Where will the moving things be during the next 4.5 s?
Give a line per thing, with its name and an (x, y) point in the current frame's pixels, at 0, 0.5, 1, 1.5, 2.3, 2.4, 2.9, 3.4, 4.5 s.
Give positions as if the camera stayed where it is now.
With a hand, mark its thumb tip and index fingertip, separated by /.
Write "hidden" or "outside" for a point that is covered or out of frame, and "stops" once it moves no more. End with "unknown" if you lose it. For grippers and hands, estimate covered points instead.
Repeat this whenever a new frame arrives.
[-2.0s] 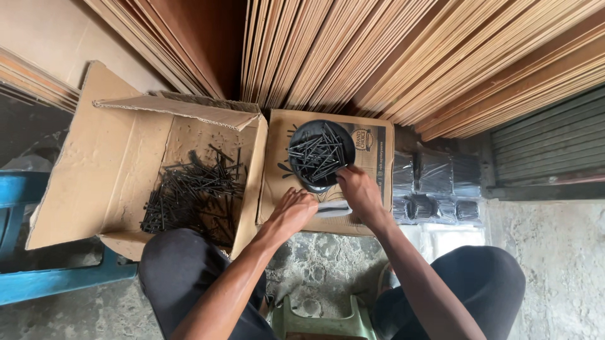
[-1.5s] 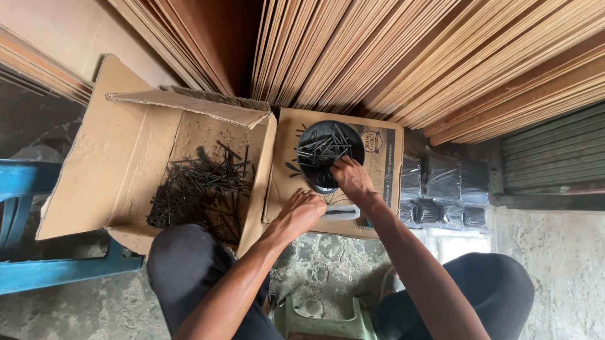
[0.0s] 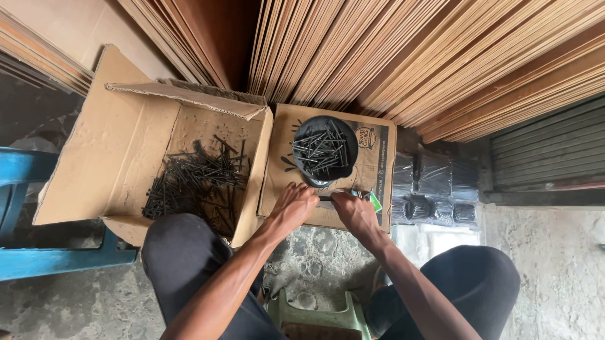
small bunch of black nails: hidden hidden hidden hidden hidden hidden hidden (323, 158) (349, 158)
left hand: (309, 203)/(309, 207) (310, 207)/(309, 211) (308, 208)/(308, 210) (302, 217)/(310, 208) (305, 204)/(308, 205) (306, 204)/(309, 206) stops
right hand: (336, 203)/(331, 201) (339, 205)/(339, 205) (340, 212)/(337, 211) (343, 217)/(335, 214) (342, 212)/(332, 209) (343, 208)/(330, 204) (347, 218)/(340, 217) (330, 162)/(320, 156) (356, 168)/(356, 165)

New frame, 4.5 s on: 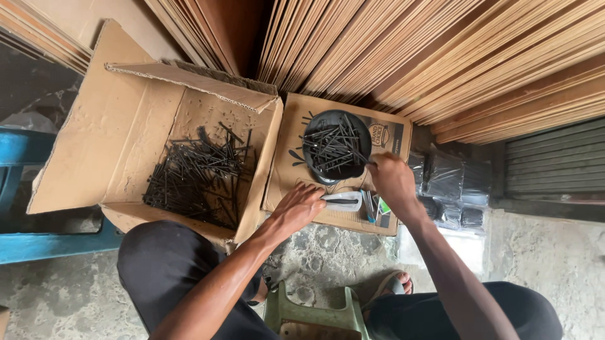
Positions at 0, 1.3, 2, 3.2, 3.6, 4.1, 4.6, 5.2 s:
small bunch of black nails: (364, 159) (340, 202) (334, 202) (337, 202) (337, 204) hidden hidden hidden
right hand: (371, 170)/(371, 167) (353, 208)/(351, 208) (360, 209)/(338, 206) (348, 209)/(343, 205) (353, 214)/(343, 209) (349, 174)/(344, 168) (342, 161)/(336, 160) (340, 159)/(339, 156)

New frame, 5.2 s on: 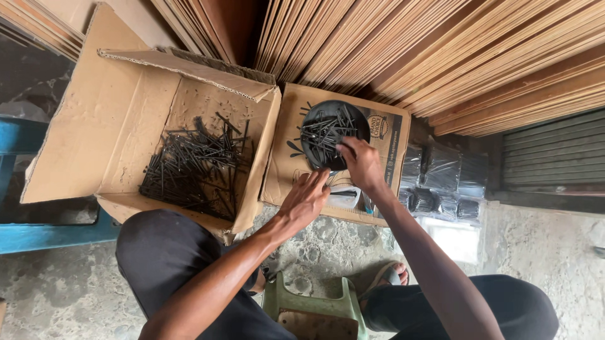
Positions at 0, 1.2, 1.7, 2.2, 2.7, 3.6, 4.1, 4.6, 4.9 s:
small bunch of black nails: (337, 145) (350, 180) (335, 193) (336, 194) (335, 195) (338, 198) hidden hidden hidden
right hand: (339, 149)/(338, 146) (347, 180)/(347, 173) (347, 199)/(340, 195) (352, 199)/(342, 199) (354, 205)/(340, 201) (352, 202)/(342, 200) (351, 207)/(341, 194) (351, 204)/(347, 203) (350, 204)/(345, 204)

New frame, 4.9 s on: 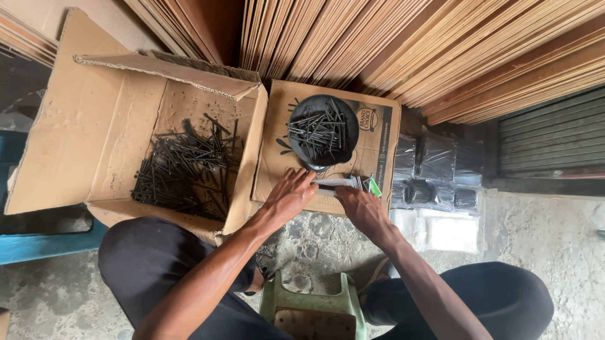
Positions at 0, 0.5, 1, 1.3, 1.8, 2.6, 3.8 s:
small bunch of black nails: hidden hidden (320, 138) (342, 143) (347, 124) (332, 141) (331, 187)
right hand: (340, 198)/(335, 199) (330, 153)/(321, 139) (324, 147)/(320, 142) (345, 156)/(338, 152) (351, 121)/(348, 113) (333, 147)/(339, 145) (341, 191)/(339, 183)

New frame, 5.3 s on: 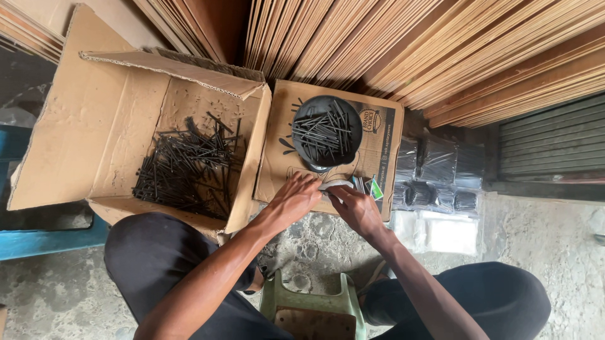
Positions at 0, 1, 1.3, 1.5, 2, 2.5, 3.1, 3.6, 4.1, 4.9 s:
small bunch of black nails: hidden hidden hidden hidden hidden hidden hidden hidden (314, 128) (321, 139)
right hand: (331, 199)/(326, 193) (336, 196)/(331, 189) (332, 193)/(327, 187) (328, 195)/(324, 188) (332, 192)/(328, 189) (342, 201)/(336, 195) (334, 196)/(337, 197) (305, 142)/(304, 129) (310, 133)/(312, 127) (317, 145)/(318, 139)

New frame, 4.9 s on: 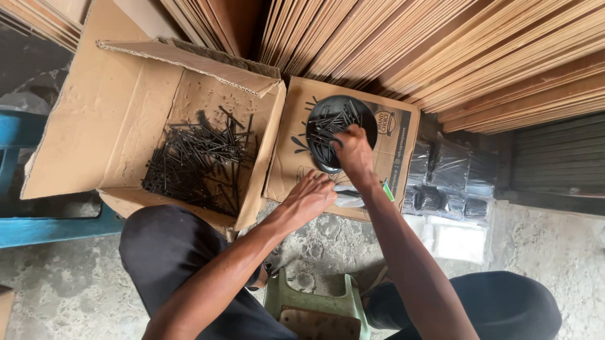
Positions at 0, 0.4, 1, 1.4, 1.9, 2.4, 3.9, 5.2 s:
small bunch of black nails: (336, 140) (330, 138) (362, 178) (345, 192) (345, 192) (342, 192) (341, 191) hidden
left hand: (325, 200)/(329, 197) (324, 200)/(325, 201) (319, 196)/(324, 193) (313, 193)/(325, 187) (319, 193)/(330, 189) (322, 196)/(321, 199) (323, 191)/(331, 180) (321, 195)/(327, 192)
right hand: (331, 145)/(333, 140) (330, 143)/(333, 139) (364, 180)/(361, 174) (356, 199)/(350, 196) (354, 202)/(348, 191) (351, 199)/(347, 196) (347, 199)/(348, 199) (343, 148)/(347, 143)

